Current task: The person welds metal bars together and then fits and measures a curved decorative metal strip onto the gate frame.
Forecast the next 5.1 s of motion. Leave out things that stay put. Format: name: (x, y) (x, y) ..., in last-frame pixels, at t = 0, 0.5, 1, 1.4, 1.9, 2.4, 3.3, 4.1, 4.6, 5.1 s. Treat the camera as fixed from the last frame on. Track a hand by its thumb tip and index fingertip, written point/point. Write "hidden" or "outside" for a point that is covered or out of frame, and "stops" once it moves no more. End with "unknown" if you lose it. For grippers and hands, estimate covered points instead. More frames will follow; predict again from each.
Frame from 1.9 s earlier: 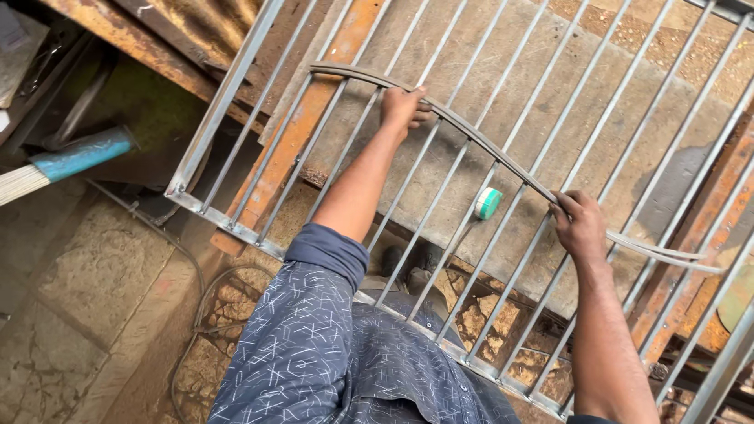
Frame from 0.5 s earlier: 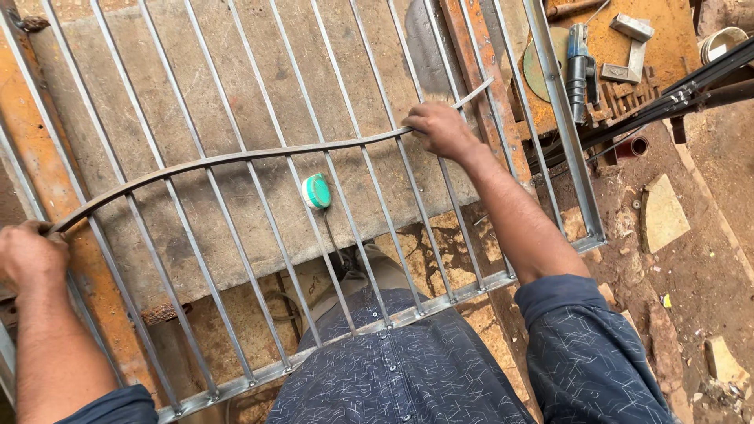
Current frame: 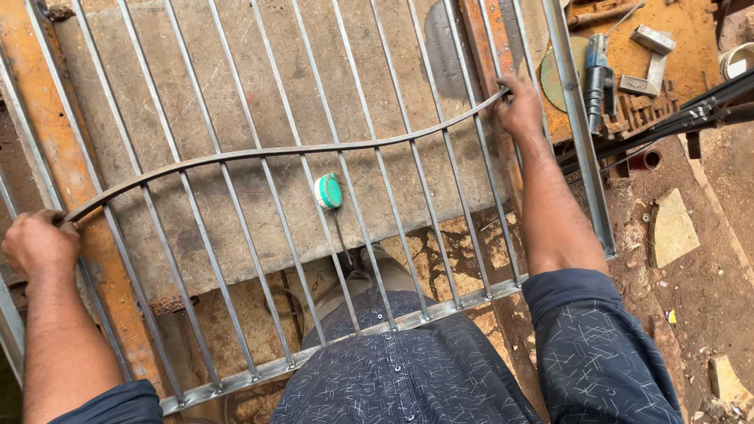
curved metal strip: (295, 148) (293, 144) (292, 141) (294, 138) (286, 134) (295, 110) stops
curved metal strip: (295, 152) (296, 161) (298, 171) (302, 171) (294, 167) (324, 150) (326, 147) (285, 138) stops
green and white tape measure: (329, 191) (329, 191) (329, 191) (329, 191) (329, 191) (329, 191) (329, 191) (331, 200) (338, 223) (432, 257)
left hand: (69, 227)/(61, 217) (65, 218)/(58, 212) (61, 216)/(37, 207) (57, 217)/(42, 210) (53, 208)/(24, 194) (72, 221)/(64, 225) (82, 207)/(72, 207) (338, 231)/(336, 190) (346, 234)/(329, 204) (402, 265)/(400, 250)
right hand: (501, 107)/(500, 79) (509, 99)/(508, 86) (519, 96)/(528, 65) (522, 101)/(543, 64) (516, 101)/(514, 80) (518, 114)/(529, 86) (505, 120)/(527, 86) (405, 215)/(429, 180) (409, 238)/(401, 217) (420, 243)/(415, 221)

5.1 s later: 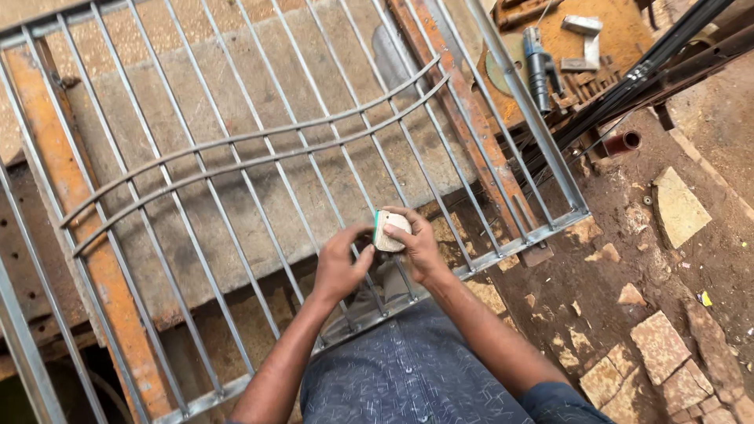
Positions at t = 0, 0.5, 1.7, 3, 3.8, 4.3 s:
green and white tape measure: (390, 231) (464, 261) (490, 107) (576, 248) (563, 251) (482, 92)
left hand: (370, 246)/(368, 233) (283, 136)/(290, 153) (382, 106)/(375, 93) (385, 116)/(374, 106) (373, 112)/(368, 105) (380, 108)/(375, 103)
right hand: (391, 226)/(388, 209) (459, 273)/(458, 245) (486, 120)/(490, 107) (567, 254)/(570, 241) (554, 256)/(558, 242) (476, 103)/(478, 94)

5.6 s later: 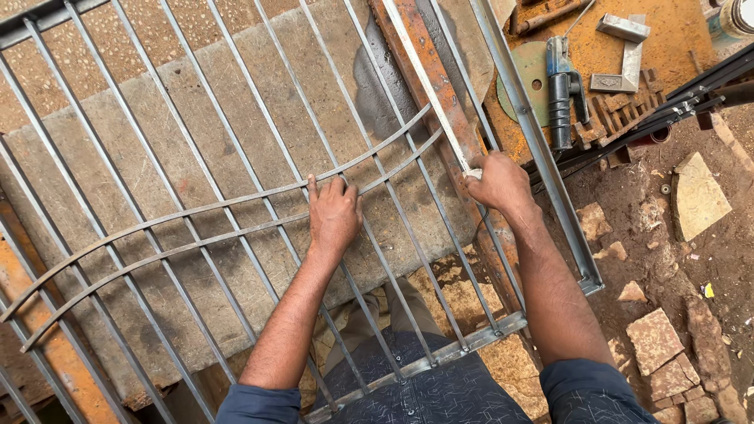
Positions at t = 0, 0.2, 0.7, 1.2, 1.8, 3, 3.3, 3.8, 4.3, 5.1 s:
green and white tape measure: (475, 174) (474, 174) (544, 285) (562, 362) (554, 374) (554, 372) (568, 370) (563, 258) (526, 189) (483, 171)
left hand: (356, 200)/(350, 190) (355, 201)/(348, 193) (351, 201)/(344, 197) (346, 197)/(341, 195) (337, 214)/(335, 208) (335, 218)/(332, 214) (336, 218)/(335, 213) (361, 202)/(347, 191) (364, 189)/(354, 165) (356, 173)/(351, 165)
right hand: (471, 184)/(475, 164) (470, 182)/(473, 163) (533, 283)/(537, 264) (561, 367)/(562, 346) (554, 381)/(548, 358) (558, 384)/(552, 361) (566, 372)/(561, 351) (558, 263)/(562, 243) (520, 194)/(524, 176) (478, 179)/(483, 158)

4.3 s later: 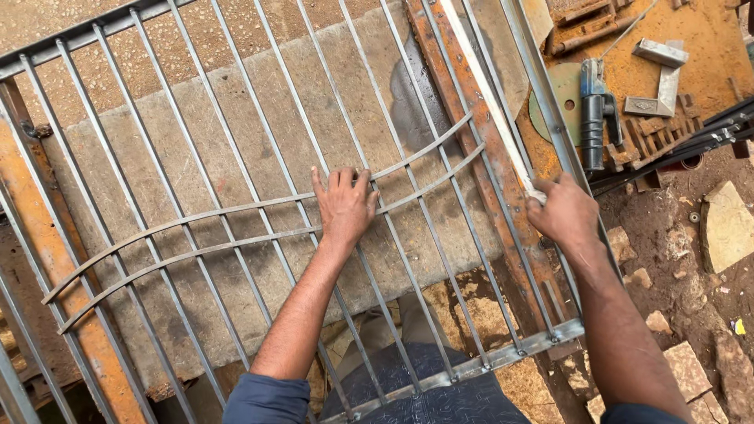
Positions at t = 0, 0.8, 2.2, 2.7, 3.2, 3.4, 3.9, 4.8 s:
green and white tape measure: (537, 197) (493, 178) (502, 161) (549, 216) (405, 368) (362, 411) outside outside
left hand: (374, 195)/(365, 171) (366, 179)/(361, 171) (356, 173)/(353, 168) (371, 187)/(349, 163) (385, 375)/(380, 353) (355, 410)/(355, 393) outside outside
right hand: (531, 202)/(535, 184) (489, 187)/(494, 166) (497, 173)/(504, 154) (539, 220)/(543, 197) (404, 372)/(396, 347) (363, 422)/(349, 399) outside outside

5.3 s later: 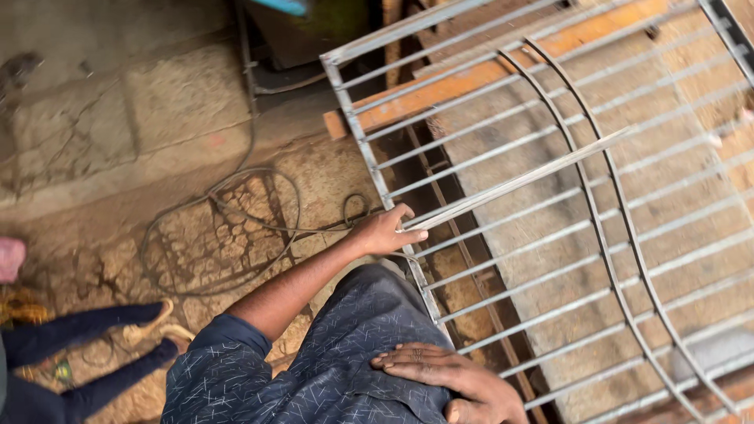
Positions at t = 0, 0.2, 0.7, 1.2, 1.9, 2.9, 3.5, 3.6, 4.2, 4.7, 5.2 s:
green and white tape measure: (398, 228) (375, 241) (336, 259) (253, 236) (221, 235) (210, 142) (149, 19) (144, 12) (219, 77) (201, 71) (82, 6)
left hand: (423, 236)/(408, 216) (399, 249)/(379, 229) (358, 261)/(343, 264) (269, 226)/(262, 227) (234, 232)/(225, 233) (178, 163)/(202, 163) (20, 66)/(60, 63) (20, 66)/(59, 61) (175, 123)/(190, 124) (210, 188)/(226, 194) (204, 189)/(219, 194)
right hand: (454, 414)/(388, 370) (439, 415)/(376, 387) (397, 403)/(357, 387) (297, 322)/(289, 302) (226, 249)/(233, 232) (214, 147)/(199, 140) (160, 22)/(136, 10) (156, 18)/(126, 4) (218, 84)/(212, 75) (194, 65)/(195, 70) outside/(86, 3)

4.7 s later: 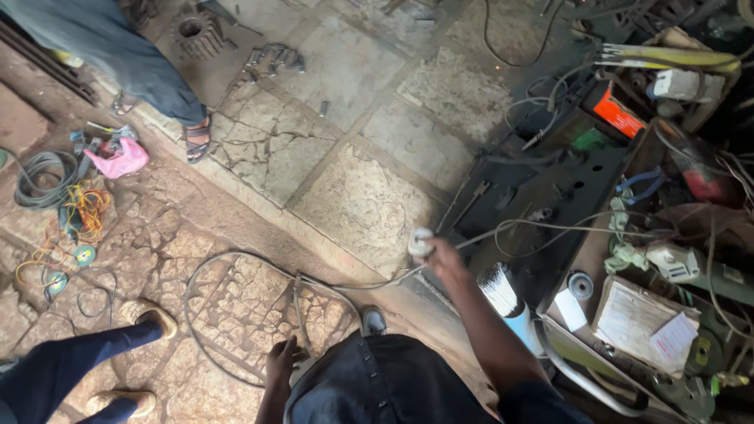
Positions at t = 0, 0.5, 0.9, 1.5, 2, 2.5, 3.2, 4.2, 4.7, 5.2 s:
green and white tape measure: (421, 244) (425, 98) (416, 162) (407, 143) (392, 115) (403, 132) (411, 295) (394, 282) (405, 297) (415, 303)
left hand: (296, 336)/(299, 343) (291, 331)/(295, 338) (290, 329)/(295, 335) (291, 341)/(295, 346) (293, 272)/(282, 271) (251, 143)/(279, 171) (236, 360)/(246, 365) (262, 300)/(291, 288) (277, 210)/(314, 201) (290, 152)/(329, 144)
right hand: (424, 238)/(417, 230) (436, 99)/(430, 99) (421, 140)/(416, 141) (415, 132)/(412, 129) (391, 94)/(389, 87) (401, 108)/(396, 107) (402, 276)/(402, 279) (393, 266)/(392, 258) (402, 284)/(401, 273) (416, 290)/(412, 282)

